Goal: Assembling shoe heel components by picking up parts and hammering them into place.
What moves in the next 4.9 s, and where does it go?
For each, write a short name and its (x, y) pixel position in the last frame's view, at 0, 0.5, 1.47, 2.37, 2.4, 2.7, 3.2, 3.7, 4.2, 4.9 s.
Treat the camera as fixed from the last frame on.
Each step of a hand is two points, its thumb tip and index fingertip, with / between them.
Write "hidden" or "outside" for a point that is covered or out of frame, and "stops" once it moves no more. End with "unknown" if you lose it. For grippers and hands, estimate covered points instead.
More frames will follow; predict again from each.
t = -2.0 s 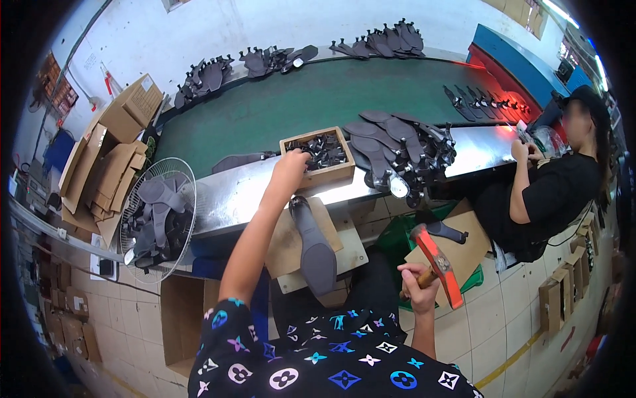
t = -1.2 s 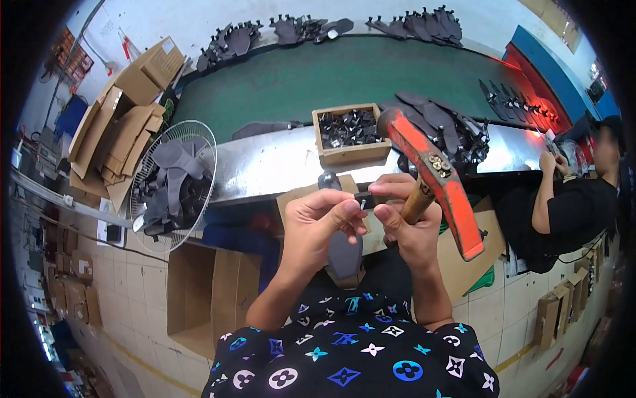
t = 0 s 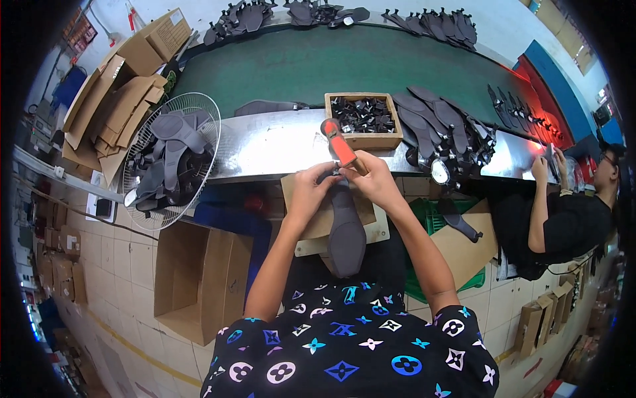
red-headed hammer with wooden handle: (345, 154) (338, 154) (430, 181) (341, 211) (341, 211) (341, 211) (341, 211) (341, 211) (336, 216) (391, 259)
dark high-heeled shoe sole: (345, 224) (347, 227) (344, 222) (355, 339) (356, 343) (350, 358) (336, 271) (152, 153) stops
dark high-heeled shoe sole: (268, 106) (268, 106) (268, 106) (268, 106) (268, 106) (268, 106) (268, 106) (268, 106) (266, 58) (366, 218)
small black heel tip: (336, 171) (335, 168) (335, 171) (381, 295) (383, 300) (395, 331) (310, 216) hidden hidden hidden
left hand: (334, 177)/(333, 165) (337, 177)/(334, 168) (343, 193)/(316, 144) (370, 308)/(379, 310) (372, 313)/(382, 314) (378, 345)/(381, 345) (298, 235)/(297, 227) (229, 101)/(221, 92) (261, 61)/(260, 56) (330, 171)/(317, 162)
right hand: (344, 171)/(344, 162) (347, 178)/(346, 169) (384, 205)/(386, 176) (383, 305)/(368, 280) (385, 310)/(372, 288) (399, 336)/(391, 315) (387, 260)/(374, 224) (418, 235)/(415, 228) (363, 237)/(372, 223) (383, 269)/(386, 266)

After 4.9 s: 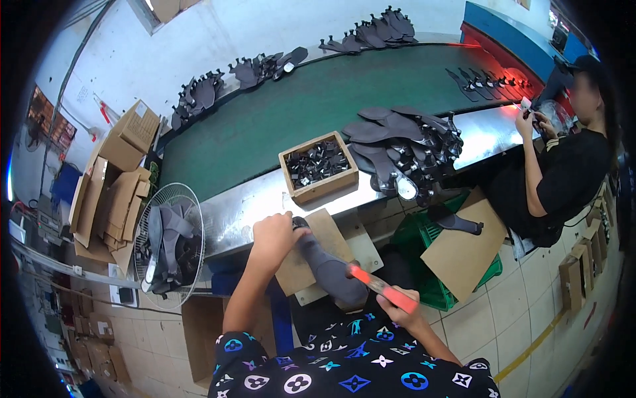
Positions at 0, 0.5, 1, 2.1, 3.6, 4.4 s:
red-headed hammer with wooden handle: (382, 288) (408, 264) (393, 182) (291, 213) (321, 213) (309, 261)
dark high-heeled shoe sole: (326, 267) (329, 282) (329, 282) (332, 265) (334, 266) (311, 345)
small black heel tip: hidden hidden (339, 229) (298, 225) (304, 227) (337, 313)
left hand: (303, 224)/(289, 219) (302, 160)/(299, 160) (329, 242)/(324, 239) (306, 231)/(299, 220) (309, 242)/(300, 228) (338, 325)/(355, 335)
right hand: (379, 298)/(381, 294) (389, 270)/(388, 263) (351, 236)/(343, 222) (304, 227)/(302, 219) (338, 245)/(333, 226) (336, 299)/(324, 321)

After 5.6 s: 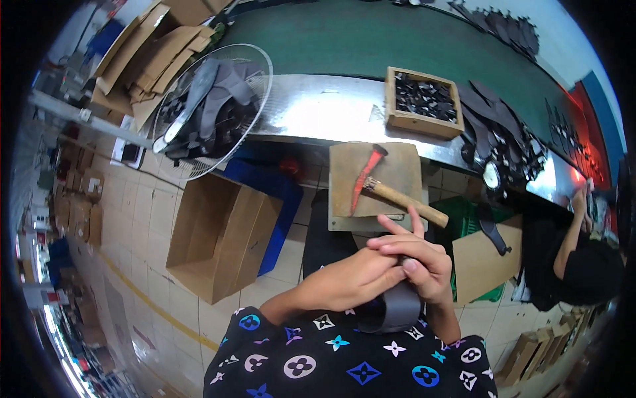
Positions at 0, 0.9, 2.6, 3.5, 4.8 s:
red-headed hammer with wooden handle: (383, 190) (383, 190) (401, 190) (502, 299) (501, 284)
dark high-heeled shoe sole: (396, 303) (233, 92) hidden hidden hidden
dark high-heeled shoe sole: hidden hidden hidden (510, 122) (387, 207)
cardboard-covered work block: (376, 180) (376, 180) (398, 188) (401, 183) (401, 183)
left hand: (406, 266)/(410, 263) (305, 168)/(316, 155) (385, 169)/(391, 180) (507, 128)/(505, 123) (411, 146)/(430, 138)
right hand: (403, 256)/(382, 247) (426, 198)/(418, 195) (432, 220)/(443, 186) (477, 287)/(472, 280) (463, 271)/(457, 263)

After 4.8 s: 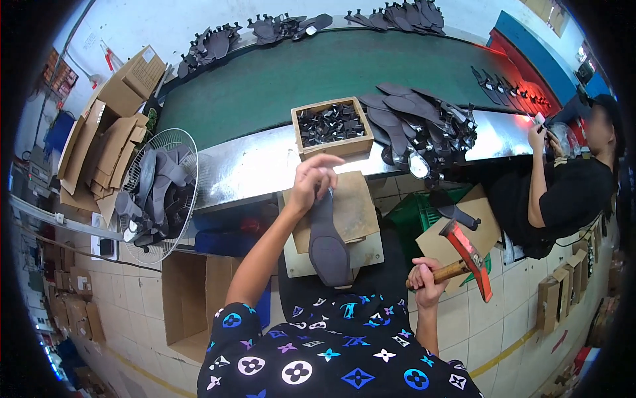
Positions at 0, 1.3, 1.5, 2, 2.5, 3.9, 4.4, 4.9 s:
red-headed hammer with wooden handle: (463, 263) (440, 166) (437, 186) (394, 163) (346, 147) (366, 173) (350, 183) (461, 185)
small black heel tip: hidden (365, 193) (358, 215) (345, 207) (330, 184) (331, 188) stops
left hand: (325, 176)/(342, 160) (349, 194)/(348, 191) (345, 220)/(352, 218) (340, 212)/(337, 204) (332, 191)/(328, 182) (334, 197)/(334, 186) (335, 201)/(326, 169) (335, 209)/(305, 161)
right hand: (423, 266)/(414, 260) (390, 208)/(385, 187) (363, 237)/(367, 210) (354, 214)/(353, 209) (340, 183)/(337, 176) (369, 217)/(370, 193) (364, 222)/(364, 204) (421, 240)/(412, 197)

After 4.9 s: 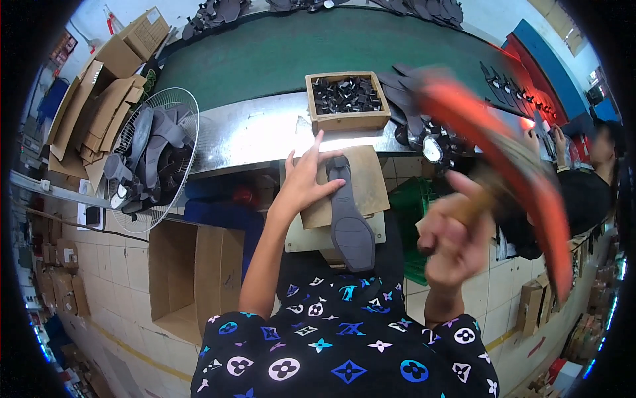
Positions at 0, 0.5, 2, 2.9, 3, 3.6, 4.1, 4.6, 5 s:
red-headed hammer with wooden handle: (502, 169) (365, 158) (345, 190) (345, 190) (345, 190) (345, 190) (345, 190) (345, 190) (432, 262)
dark high-heeled shoe sole: (348, 216) (345, 258) (360, 353) (357, 333) (357, 334) (333, 257) (146, 145) stops
dark high-heeled shoe sole: hidden hidden hidden hidden hidden hidden (455, 98) (253, 174) (338, 203)
small black heel tip: (339, 162) (349, 206) (400, 316) (384, 269) (383, 269) (398, 195) hidden hidden hidden
left hand: (342, 184)/(317, 130) (349, 220)/(354, 211) (376, 335)/(381, 330) (383, 283)/(394, 299) (383, 283)/(394, 298) (333, 257)/(338, 239) (163, 183)/(129, 174) (263, 173)/(239, 156) (328, 161)/(316, 136)
right hand: (453, 220)/(445, 176) (382, 192)/(385, 162) (401, 325)/(396, 299) (410, 262)/(366, 265) (409, 265)/(365, 263) (399, 201)/(395, 182) (449, 81)/(448, 81) (361, 217)/(384, 174) (409, 265)/(408, 262)

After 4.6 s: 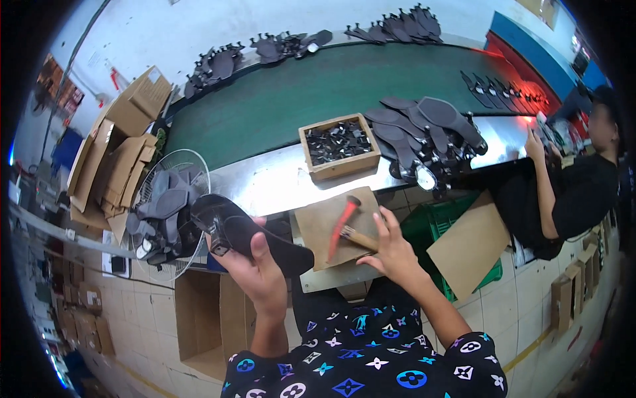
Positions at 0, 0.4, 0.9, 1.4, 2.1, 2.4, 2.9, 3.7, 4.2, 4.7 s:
red-headed hammer with wooden handle: (350, 233) (442, 285) (433, 249) (428, 193) (364, 173) (339, 174) (329, 211) (389, 221) (361, 216) (322, 247)
dark high-heeled shoe sole: (250, 235) (339, 245) (336, 249) (336, 249) (334, 247) (347, 255) (350, 261) (351, 256) (353, 261) (356, 334)
small black heel tip: hidden hidden hidden hidden (348, 207) (334, 200) (336, 203) (340, 207) (338, 213) (361, 286)
left hand: (260, 232)/(241, 218) (327, 207)/(312, 186) (315, 152)/(316, 152) (347, 183)/(343, 175) (325, 206)/(316, 191) (337, 211)/(332, 200) (338, 217)/(335, 203) (341, 225)/(316, 186) (340, 226)/(335, 207) (361, 302)/(362, 313)
right hand: (364, 255)/(379, 212) (421, 292)/(420, 289) (417, 262)/(412, 262) (398, 213)/(395, 201) (354, 214)/(353, 208) (340, 202)/(340, 194) (351, 214)/(344, 203) (375, 249)/(374, 221) (372, 241)/(372, 226) (366, 265)/(358, 248)

